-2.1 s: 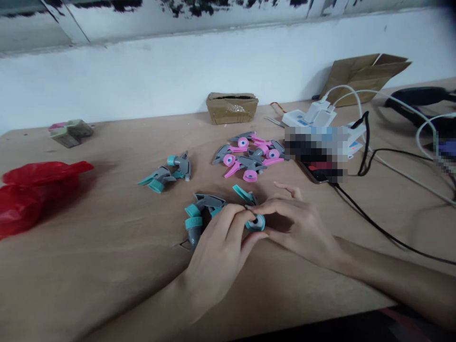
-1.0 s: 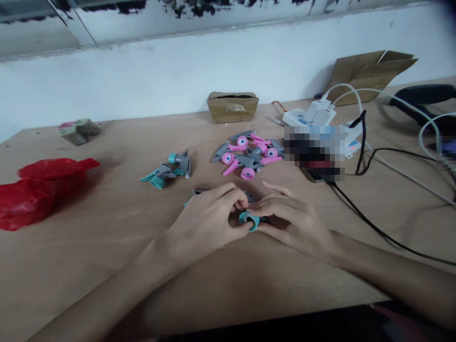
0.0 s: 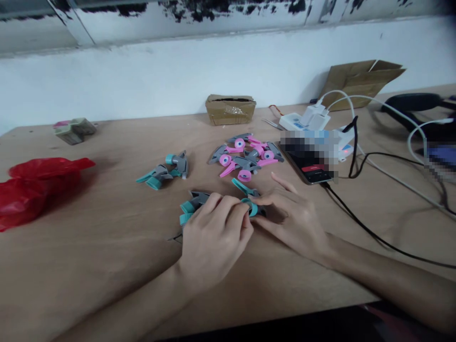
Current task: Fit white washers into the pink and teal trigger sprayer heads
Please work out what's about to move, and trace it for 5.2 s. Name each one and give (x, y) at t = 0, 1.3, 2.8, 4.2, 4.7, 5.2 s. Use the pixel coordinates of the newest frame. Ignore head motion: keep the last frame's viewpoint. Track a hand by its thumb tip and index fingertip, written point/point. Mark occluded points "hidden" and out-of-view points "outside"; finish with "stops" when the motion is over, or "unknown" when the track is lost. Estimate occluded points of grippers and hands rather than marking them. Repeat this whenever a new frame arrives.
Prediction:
teal and grey trigger sprayer head: (250, 202) (245, 203) (250, 206) (252, 197) (253, 201) (258, 188)
white washer: hidden (245, 203) (245, 212) (252, 203) (254, 209) (259, 194)
left hand: (242, 215)/(247, 211) (233, 203)/(237, 209) (239, 214)/(241, 214) (241, 213)/(256, 205) (253, 224)/(259, 217) (247, 219)/(262, 203)
right hand: (256, 213)/(252, 208) (251, 218)/(249, 201) (251, 219)/(249, 208) (254, 214)/(255, 201) (259, 216)/(259, 205) (260, 206)/(263, 192)

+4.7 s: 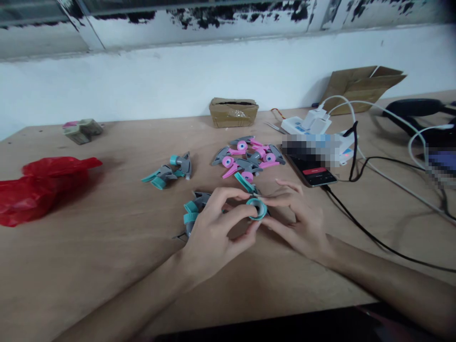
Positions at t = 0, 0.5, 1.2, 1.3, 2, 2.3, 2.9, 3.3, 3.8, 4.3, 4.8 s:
teal and grey trigger sprayer head: (255, 201) (259, 188) (257, 189) (257, 190) (169, 169) (165, 168) (179, 182) stops
teal and grey trigger sprayer head: (199, 199) (199, 199) (199, 199) (199, 199) (199, 199) (199, 199) (202, 209) (208, 210) (251, 214) (243, 221) (247, 229)
teal and grey trigger sprayer head: (190, 227) (190, 227) (190, 227) (190, 227) (190, 227) (190, 227) (190, 227) (190, 227) (227, 245) (225, 207) (235, 207)
white washer: (256, 209) (261, 194) (260, 195) (260, 196) hidden hidden hidden hidden hidden hidden hidden
white washer: hidden hidden hidden hidden hidden hidden hidden hidden (241, 211) (242, 216) (248, 225)
left hand: (254, 223)/(261, 217) (249, 219)/(263, 204) (229, 213)/(244, 219) (218, 206)/(233, 212) (156, 201)/(158, 211) (162, 199)/(163, 209) (169, 200)/(179, 193) (191, 240)/(187, 215) (231, 262)/(229, 224) (227, 221)/(229, 206) (240, 246)/(247, 226)
right hand: (260, 217)/(261, 205) (261, 206)/(264, 193) (258, 208)/(265, 193) (258, 208)/(265, 193) (168, 175)/(162, 166) (156, 174)/(157, 165) (207, 213)/(187, 208) (206, 219)/(203, 210) (246, 216)/(241, 205) (245, 228)/(242, 211) (250, 232)/(253, 221)

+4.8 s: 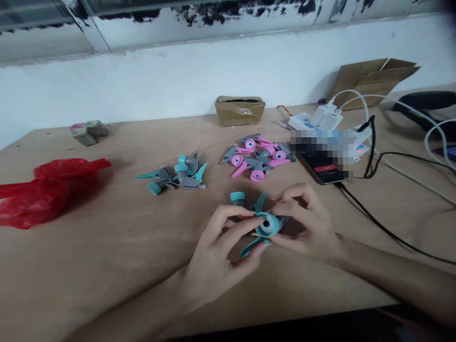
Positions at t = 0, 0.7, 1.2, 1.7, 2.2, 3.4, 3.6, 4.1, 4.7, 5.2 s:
teal and grey trigger sprayer head: (268, 227) (262, 231) (264, 235) (265, 227) (270, 222) (272, 235) (274, 237) (275, 236) (276, 238) (277, 242)
white washer: (266, 223) (261, 231) (261, 238) (255, 238) (240, 213) (268, 236) (269, 238) (270, 238) (271, 239) (272, 244)
left hand: (258, 244)/(267, 224) (260, 246)/(265, 231) (253, 237)/(260, 240) (252, 238)/(256, 242) (230, 222)/(239, 215) (264, 249)/(260, 244) (266, 261)/(266, 246) (276, 318)/(276, 258) (275, 315)/(274, 253) (281, 318)/(277, 257)
right hand: (267, 230)/(271, 218) (266, 239)/(267, 226) (263, 241)/(265, 230) (266, 226)/(268, 219) (263, 233)/(269, 216) (260, 247)/(263, 231) (263, 244)/(263, 231) (262, 248)/(262, 231) (263, 247)/(262, 233) (264, 251)/(261, 234)

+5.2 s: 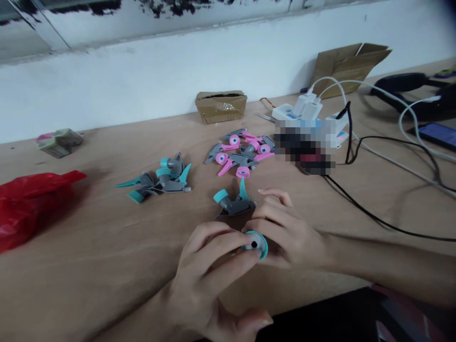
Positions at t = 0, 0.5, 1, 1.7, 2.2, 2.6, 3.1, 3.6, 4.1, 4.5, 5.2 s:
teal and grey trigger sprayer head: (254, 246) (258, 254) (257, 253) (255, 253) (257, 251) (259, 258) (260, 248) (258, 229) (176, 184) (164, 206) (163, 203)
white washer: (254, 245) (257, 251) (257, 249) (258, 248) (260, 248) (265, 257) (266, 248) (263, 226) hidden hidden hidden
right hand: (248, 253)/(246, 235) (252, 260)/(248, 243) (255, 259)/(253, 247) (250, 254)/(253, 240) (253, 246)/(257, 238) (256, 247)/(259, 245) (255, 240)/(260, 240) (248, 247)/(260, 223) (263, 211)/(253, 187) (248, 218)/(245, 192) (249, 213)/(239, 202)

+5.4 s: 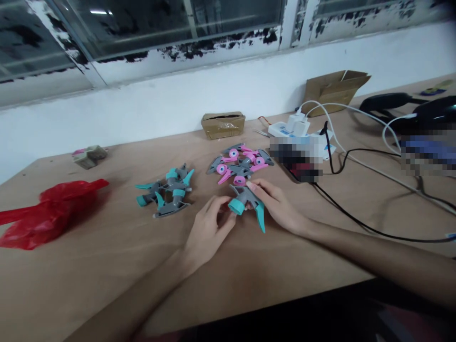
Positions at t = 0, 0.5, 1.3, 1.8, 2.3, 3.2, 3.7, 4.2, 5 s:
teal and grey trigger sprayer head: (247, 199) (249, 199) (254, 198) (251, 201) (245, 199) (241, 203) (241, 200) (239, 202) (238, 205)
white washer: hidden hidden (244, 204) (243, 202) (229, 196) (227, 200) hidden hidden hidden
left hand: (232, 215)/(235, 205) (229, 213)/(232, 212) (226, 212)/(227, 209) (238, 225)/(236, 209) (232, 216)/(233, 198) (229, 211)/(229, 200) (223, 207)/(229, 199) stops
right hand: (250, 187)/(244, 193) (248, 202)/(243, 194) (249, 183)/(247, 195) (248, 188)/(234, 190) (249, 192)/(244, 193) (247, 201)/(238, 195) (247, 198)/(238, 191) (244, 205)/(236, 196) (242, 208)/(232, 198)

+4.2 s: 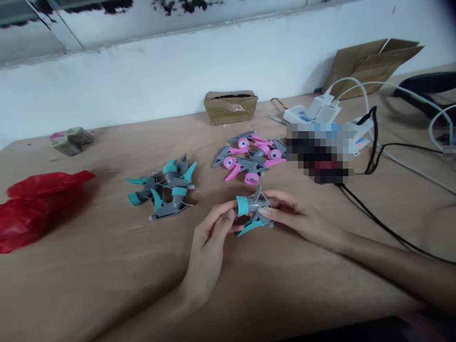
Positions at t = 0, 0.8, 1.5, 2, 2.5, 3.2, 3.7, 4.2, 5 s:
teal and grey trigger sprayer head: (254, 208) (253, 212) (255, 214) (255, 214) (262, 202) (259, 216) stops
left hand: (234, 213)/(242, 204) (237, 215)/(239, 210) (240, 217)/(237, 219) (237, 216)/(234, 219) (228, 216)/(229, 214) (233, 219)/(243, 216) (232, 223)/(243, 216) (231, 223)/(243, 221) (232, 220)/(239, 216)
right hand: (261, 213)/(250, 199) (260, 218)/(246, 202) (262, 219)/(246, 202) (263, 214)/(249, 197) (266, 198)/(253, 197) (264, 213)/(248, 208) (262, 214)/(244, 211) (259, 217)/(243, 219) (259, 218)/(244, 217)

